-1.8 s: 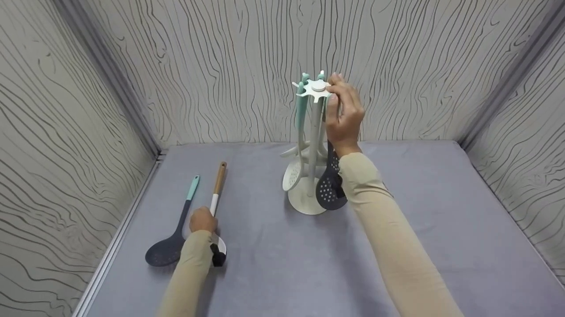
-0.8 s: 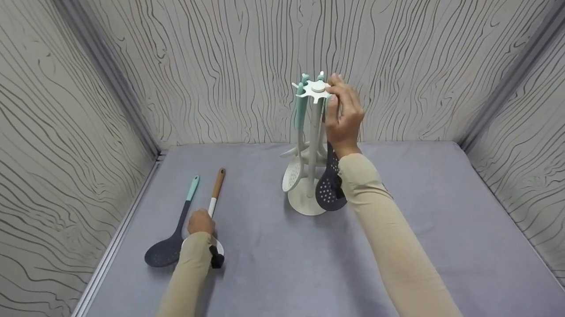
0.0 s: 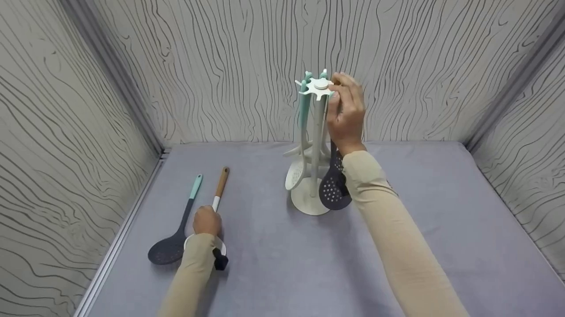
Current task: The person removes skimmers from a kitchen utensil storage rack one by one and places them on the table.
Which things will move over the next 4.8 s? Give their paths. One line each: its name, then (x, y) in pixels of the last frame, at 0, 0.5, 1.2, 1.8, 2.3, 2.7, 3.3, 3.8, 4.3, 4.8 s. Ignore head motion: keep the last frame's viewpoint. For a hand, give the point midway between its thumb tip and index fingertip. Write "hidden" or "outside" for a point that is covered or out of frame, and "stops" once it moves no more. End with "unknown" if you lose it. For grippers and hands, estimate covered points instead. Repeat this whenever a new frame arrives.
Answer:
left hand: (221, 222) (237, 215) (255, 221) (267, 230) (272, 231) (276, 225) (287, 212) (294, 200) (303, 185) (307, 174)

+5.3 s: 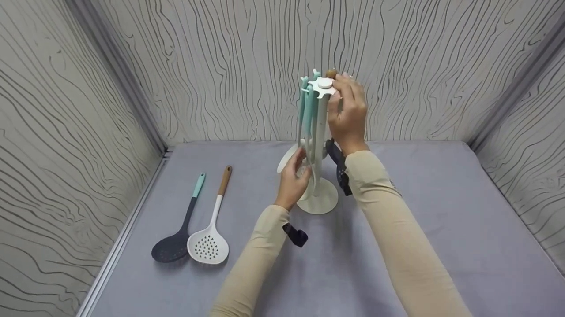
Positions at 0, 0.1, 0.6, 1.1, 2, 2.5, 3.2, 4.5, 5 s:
white skimmer with teal handle: (307, 146) (307, 146) (307, 148) (306, 149) (301, 148) (298, 148) (292, 150) (287, 166) (286, 174)
left hand: (312, 164) (313, 164) (315, 165) (315, 166) (310, 166) (307, 165) (302, 166) (297, 180) (294, 186)

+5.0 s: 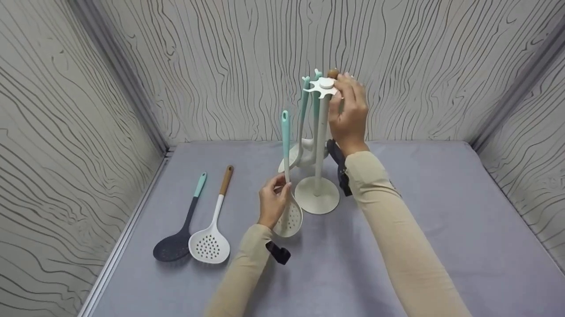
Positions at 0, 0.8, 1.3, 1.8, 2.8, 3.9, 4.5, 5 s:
white skimmer with teal handle: (287, 174) (282, 187) (277, 191) (274, 194) (262, 197) (256, 203) (254, 206) (253, 207)
left hand: (295, 186) (291, 199) (286, 202) (282, 204) (270, 207) (264, 212) (262, 214) (260, 216)

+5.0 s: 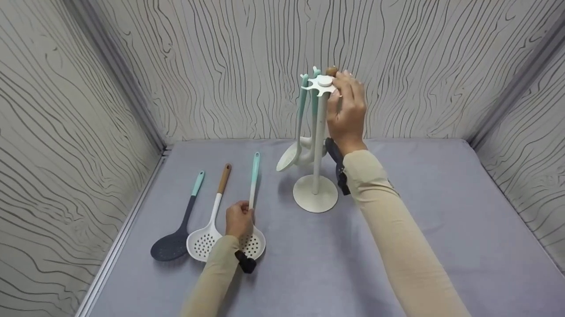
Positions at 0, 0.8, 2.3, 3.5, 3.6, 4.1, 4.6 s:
right hand: (342, 94) (341, 95) (341, 94) (341, 93) (340, 95) (341, 96) (330, 100)

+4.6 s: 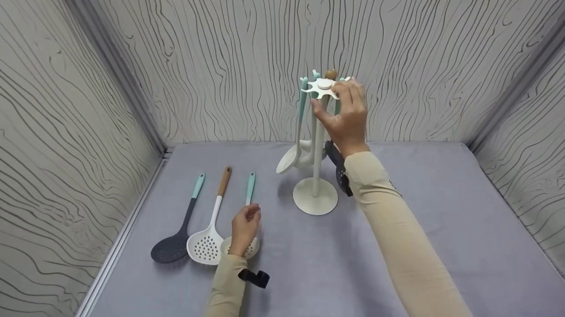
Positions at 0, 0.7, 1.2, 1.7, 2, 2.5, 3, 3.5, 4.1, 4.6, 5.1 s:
white skimmer with teal handle: (298, 132) (298, 132) (298, 132) (298, 132) (298, 132) (298, 132) (298, 132) (298, 132) (298, 132) (299, 145) (296, 151)
left hand: (266, 216) (272, 221) (276, 220) (280, 213) (283, 204) (286, 195) (293, 186) (297, 176) (302, 165) (307, 160) (305, 165)
right hand: (330, 103) (333, 99) (340, 98) stops

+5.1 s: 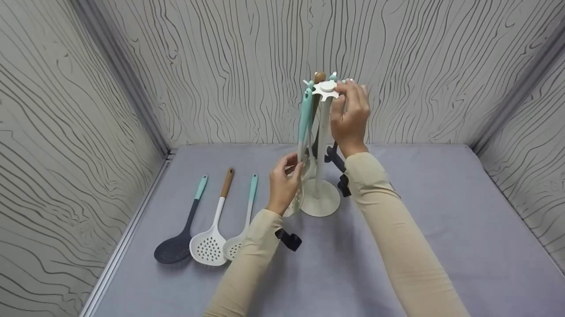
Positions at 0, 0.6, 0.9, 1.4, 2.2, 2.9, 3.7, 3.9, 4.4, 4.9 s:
white skimmer with teal handle: (300, 152) (297, 153) (296, 155) (295, 157) (288, 170) (285, 178) (282, 184) (281, 185) (281, 193) (283, 197)
left hand: (308, 167) (307, 166) (306, 168) (305, 170) (298, 181) (295, 187) (292, 192) (292, 194) (291, 200) (291, 204)

